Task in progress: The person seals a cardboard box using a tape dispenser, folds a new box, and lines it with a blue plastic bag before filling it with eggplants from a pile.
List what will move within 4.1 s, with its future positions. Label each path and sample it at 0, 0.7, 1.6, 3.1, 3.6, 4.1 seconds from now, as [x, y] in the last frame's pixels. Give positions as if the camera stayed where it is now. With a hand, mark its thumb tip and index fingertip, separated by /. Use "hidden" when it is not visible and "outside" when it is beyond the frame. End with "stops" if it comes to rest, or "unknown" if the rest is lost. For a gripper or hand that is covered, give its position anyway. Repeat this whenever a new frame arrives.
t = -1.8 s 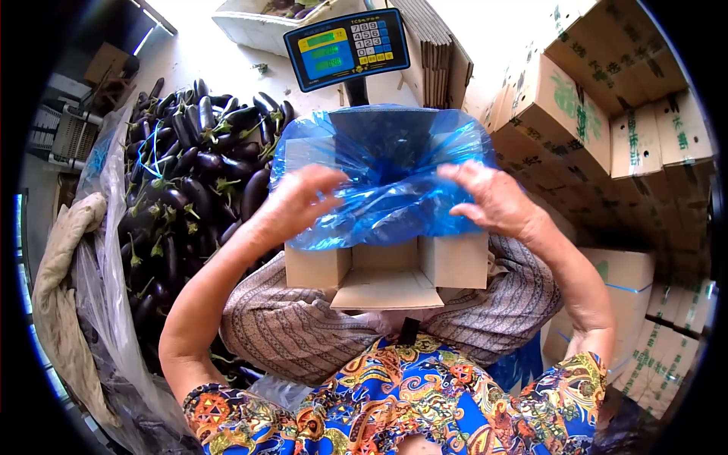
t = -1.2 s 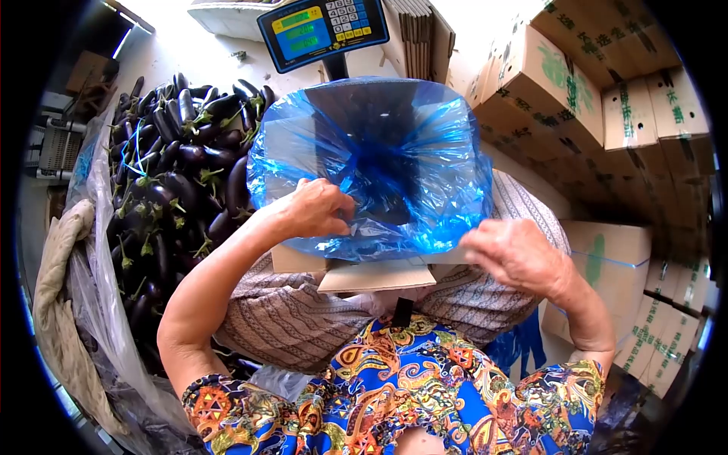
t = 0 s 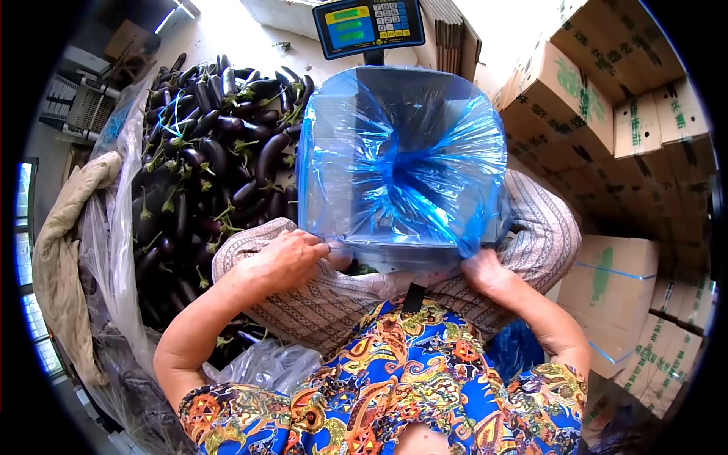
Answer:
blue plastic bag: [403, 168] [399, 168] [403, 166] [409, 187] [390, 176] [398, 177]
open cardboard box: [403, 176] [404, 175] [405, 173] [415, 194] [393, 180] [400, 183]
left hand: [312, 271]/[325, 248] [317, 221]/[324, 216] [364, 141]/[363, 141] [316, 148]/[292, 113] [314, 209]/[321, 207] [308, 244]/[308, 235]
right hand: [470, 271]/[466, 265] [425, 209]/[424, 200] [486, 256]/[484, 249] [412, 210]/[412, 210] [434, 190]/[431, 187] [424, 138]/[421, 141]

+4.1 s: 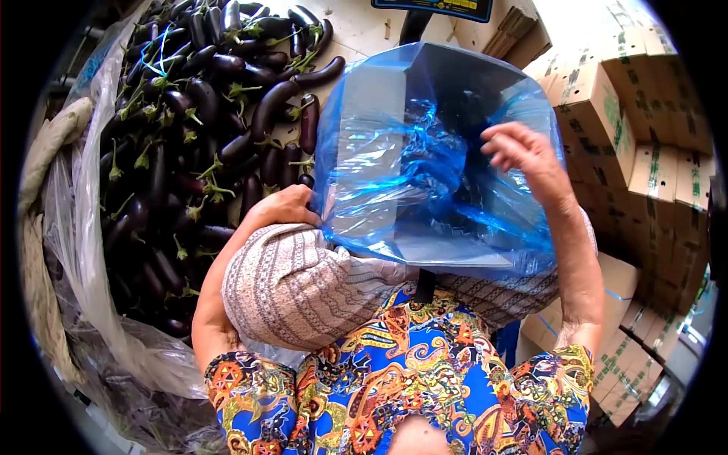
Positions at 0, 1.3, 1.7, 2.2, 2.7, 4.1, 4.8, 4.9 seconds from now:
blue plastic bag: [435, 162] [435, 167] [431, 193] [429, 174] [445, 160] [447, 157] [448, 151] [448, 151]
open cardboard box: [435, 168] [439, 172] [450, 154] stops
long thick eggplant: [237, 148] [237, 148] [237, 148] [237, 148] [237, 148] [241, 166] [239, 168] [245, 170]
left hand: [320, 225]/[317, 212] [344, 190]/[343, 183] [450, 167]/[475, 158] [428, 142]/[436, 125] [320, 137]/[323, 121] [232, 175]/[242, 178] [244, 205]/[229, 173] [250, 208]/[228, 178]
right hand: [496, 139]/[486, 137] [528, 178]/[527, 170] [439, 213]/[430, 190] [450, 210]/[452, 210] [449, 192]/[454, 188] [427, 173]/[433, 170] [394, 184]/[387, 171] [392, 184]/[386, 173]

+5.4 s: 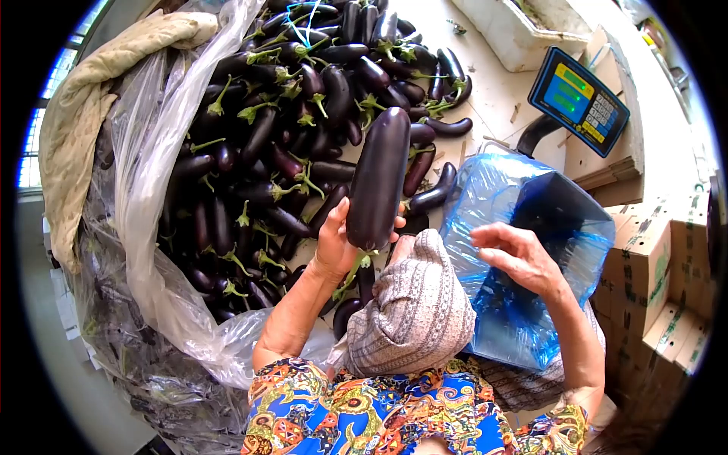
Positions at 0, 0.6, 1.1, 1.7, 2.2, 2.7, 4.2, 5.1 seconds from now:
long thick eggplant: [379, 179] [460, 170] [555, 252] hidden hidden hidden hidden hidden
long-stemmed eggplant: [222, 225] [222, 225] [222, 225] [222, 225] [222, 225] [222, 225] [227, 214] [536, 165]
left hand: [341, 193]/[389, 190] [437, 193]/[435, 150] [353, 173]/[357, 166] [367, 194]/[367, 187] [350, 120]/[319, 118] [269, 153]/[248, 130] [252, 222]/[223, 211] [512, 233]/[512, 139]
right hand: [483, 253]/[474, 237] [473, 171]/[457, 150] [564, 246]/[546, 236] [480, 235]/[486, 224] [493, 241]/[499, 234] [495, 242]/[498, 235] [496, 282]/[495, 271] [555, 175]/[530, 149]

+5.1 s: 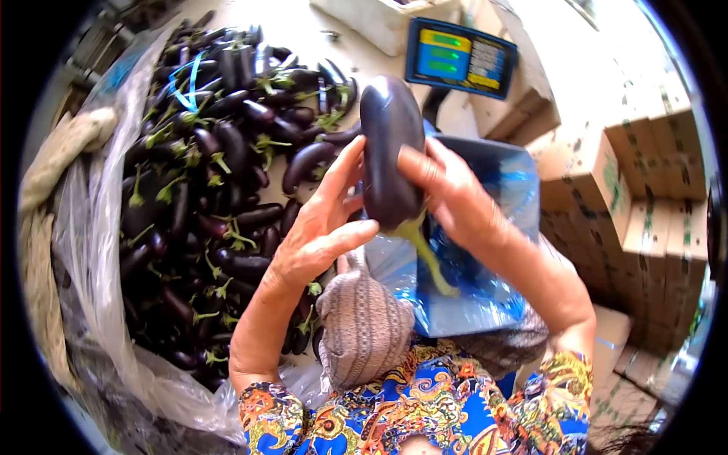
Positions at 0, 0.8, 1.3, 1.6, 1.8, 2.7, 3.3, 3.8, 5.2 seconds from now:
long-stemmed eggplant: [392, 151] [450, 213] [444, 213] [442, 215] [447, 215] hidden hidden hidden hidden
plump eggplant: hidden hidden hidden hidden hidden [401, 199] [417, 201] [427, 205] hidden
left hand: [379, 231]/[362, 137] [321, 240]/[324, 222] [316, 258]/[318, 249] [319, 265]/[322, 256] [319, 269]/[320, 260] [415, 220]/[399, 166] [410, 202]/[421, 169] [421, 212]/[429, 174] [372, 404]/[358, 396]
right hand: [406, 156]/[389, 136] [439, 212]/[445, 205] [435, 232]/[453, 217] [432, 227]/[448, 212] [439, 214]/[445, 213] [412, 266]/[427, 183] [439, 282]/[446, 160] [443, 277]/[439, 170] [461, 263]/[448, 255]

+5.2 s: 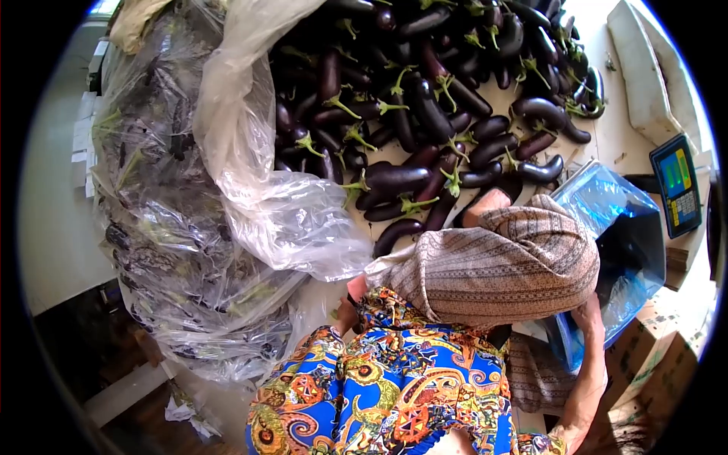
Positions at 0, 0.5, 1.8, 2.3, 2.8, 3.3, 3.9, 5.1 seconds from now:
large dark eggplant: [431, 114] [431, 114] [616, 272] [595, 264] hidden hidden hidden hidden
glossy oval eggplant: [396, 179] [396, 179] [396, 179] [396, 179] [387, 186] [410, 174] [457, 164] [484, 117]
left hand: [359, 321]/[356, 303] [376, 228]/[380, 226] [644, 236]/[659, 211] [429, 172]/[428, 161] [383, 190]/[386, 162] [422, 199]/[422, 167] [460, 179]/[484, 146] [503, 121]/[492, 113]
right hand: [571, 298]/[569, 283] [566, 300]/[569, 282] [670, 280]/[654, 260] [584, 252]/[600, 258] [582, 266]/[600, 261] [592, 297]/[598, 287] [608, 295]/[606, 284] [594, 275]/[589, 270]

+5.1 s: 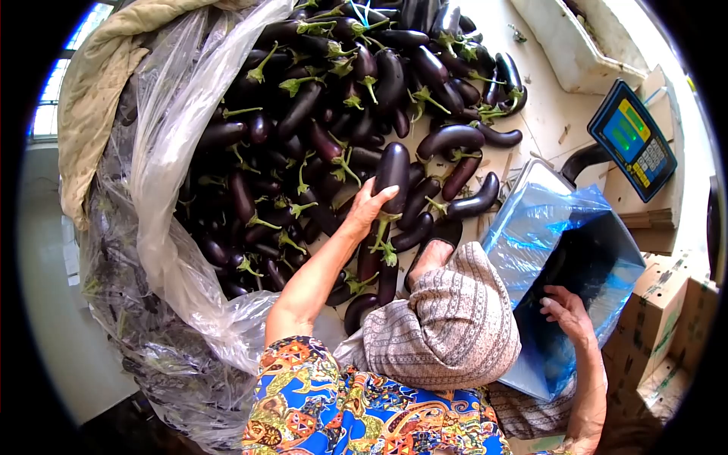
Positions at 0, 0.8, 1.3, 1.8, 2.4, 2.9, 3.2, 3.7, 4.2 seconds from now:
glossy oval eggplant: [391, 177] [404, 142] [397, 158] stops
thick curved eggplant: [449, 139] [449, 139] [449, 139] [449, 139] [449, 139] [469, 145] [487, 127] [608, 320] [543, 313]
left hand: [397, 188]/[391, 177] [405, 167]/[384, 136] [397, 189]/[395, 170] [408, 191]/[393, 172] [423, 199]/[423, 183] [452, 161]/[447, 137] [466, 156]/[466, 115] [593, 288]/[633, 270] [488, 221]/[492, 213]
right hand: [547, 298]/[546, 288] [543, 297]/[543, 288] [535, 310]/[538, 295] [570, 308]/[575, 291] [558, 315]/[562, 294] [574, 303]/[580, 284] [601, 289]/[606, 275] [593, 324]/[608, 282] [552, 302]/[552, 286]

